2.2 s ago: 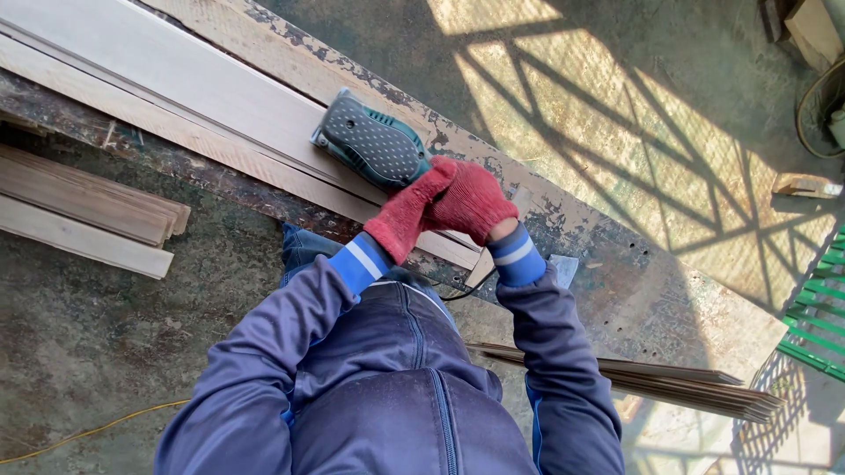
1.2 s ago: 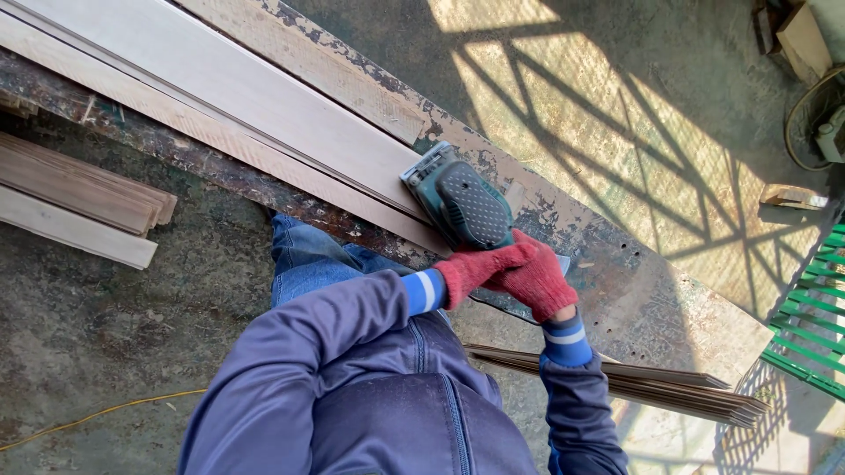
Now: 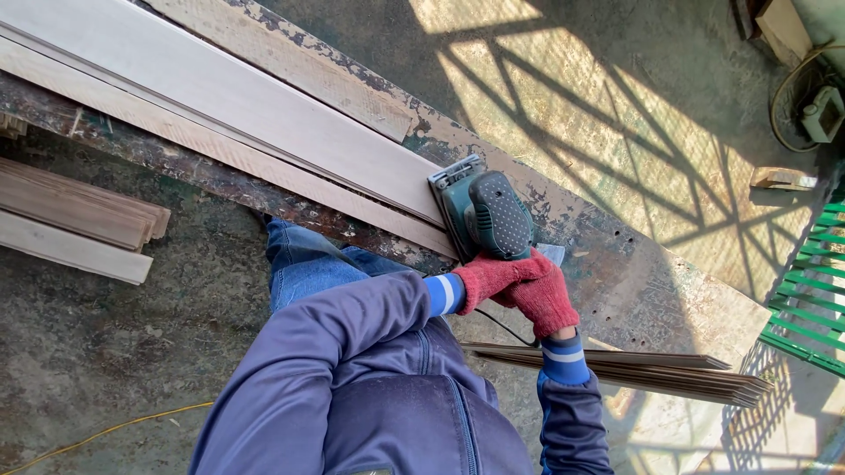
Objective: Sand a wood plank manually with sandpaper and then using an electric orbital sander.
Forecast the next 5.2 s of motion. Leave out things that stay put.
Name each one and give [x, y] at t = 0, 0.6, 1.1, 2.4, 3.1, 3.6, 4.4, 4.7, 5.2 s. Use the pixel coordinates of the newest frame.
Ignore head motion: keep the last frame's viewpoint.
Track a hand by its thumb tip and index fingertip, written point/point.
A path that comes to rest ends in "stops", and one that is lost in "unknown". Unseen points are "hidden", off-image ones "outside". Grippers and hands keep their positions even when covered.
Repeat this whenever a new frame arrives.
teal electric orbital sander: [483, 214] [447, 189] [452, 194] outside outside outside outside [84, 4] [198, 58]
left hand: [543, 265]/[523, 263] [515, 228]/[512, 229] [508, 235]/[510, 251] outside/[120, 1] outside outside [63, 2]/[114, 21] [227, 108]/[245, 105] [297, 171]/[305, 169]
right hand: [507, 270]/[511, 264] [483, 236]/[484, 231] [481, 250]/[490, 239] outside outside outside outside [124, 68]/[152, 88] [264, 160]/[275, 163]

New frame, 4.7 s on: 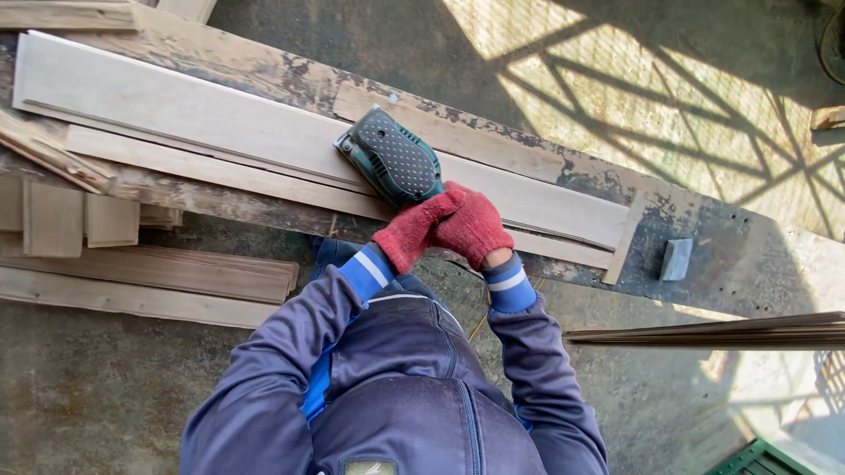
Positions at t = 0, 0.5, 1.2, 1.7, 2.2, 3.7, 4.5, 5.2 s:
teal electric orbital sander: [391, 160] [477, 184] [622, 220] [700, 249] [756, 280] [757, 268] stops
folded light blue sandpaper: [676, 259] [676, 259] [676, 259] [676, 259] [676, 259] [608, 220] [441, 165] [531, 177]
left hand: [458, 200]/[451, 190] [564, 247]/[539, 237] [688, 274]/[657, 261] [750, 308]/[712, 301] [734, 307]/[707, 297] [405, 167]/[382, 148] [374, 108]/[341, 70] [375, 109]/[338, 73]
right hand: [437, 200]/[433, 204] [518, 239]/[514, 237] [656, 274]/[644, 264] [691, 292]/[693, 286] [731, 311]/[744, 321] [577, 233]/[587, 211] [418, 196]/[444, 157] [502, 195]/[532, 168]

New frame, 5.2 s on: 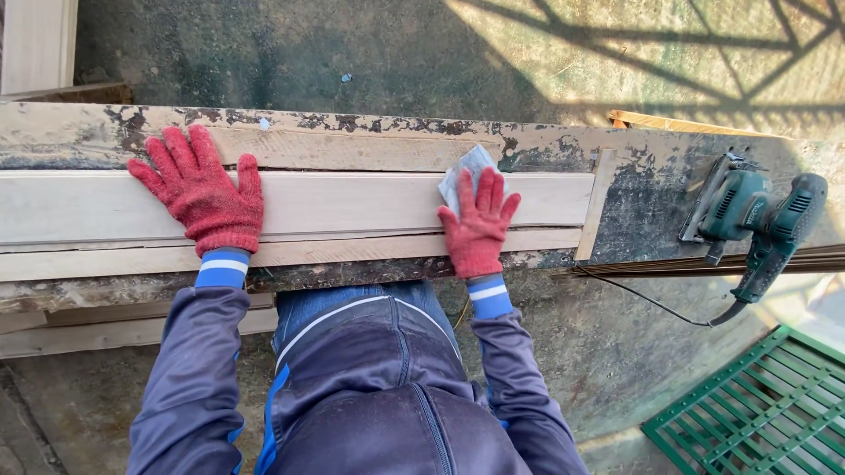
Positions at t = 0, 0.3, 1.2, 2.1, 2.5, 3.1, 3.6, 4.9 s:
folded light blue sandpaper: [467, 179] [411, 188] [372, 188] [417, 202] [498, 206] [408, 213] [462, 213] [574, 221]
right hand: [437, 209]/[465, 170] [387, 227]/[407, 186] [358, 221]/[371, 179] [404, 227]/[420, 194] [466, 228]/[483, 202] [395, 238]/[406, 201] [448, 232]/[467, 202] [543, 227]/[562, 215]

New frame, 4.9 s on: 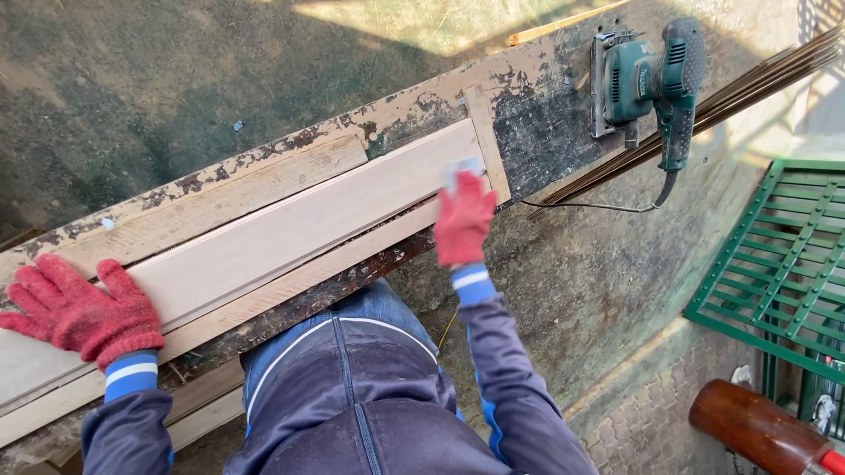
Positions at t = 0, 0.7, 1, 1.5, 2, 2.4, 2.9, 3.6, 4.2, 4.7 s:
folded light blue sandpaper: [462, 177] [393, 205] [444, 175] [395, 184] [393, 165] [434, 140] [450, 161] [244, 255] [53, 353] [102, 300]
left hand: [107, 265]/[41, 257] [103, 266]/[33, 259] [102, 267]/[34, 260] [105, 266]/[39, 256] [108, 264]/[40, 259] [106, 265]/[40, 259] [107, 266]/[39, 261] [106, 267]/[31, 261] outside outside
right hand: [439, 195]/[453, 175] [381, 230]/[390, 199] [418, 198]/[436, 175] [376, 212]/[390, 181] [376, 198]/[387, 163] [404, 170]/[419, 141] [418, 194]/[435, 165] [247, 297]/[233, 257] [82, 395]/[57, 353] [112, 347]/[98, 305]

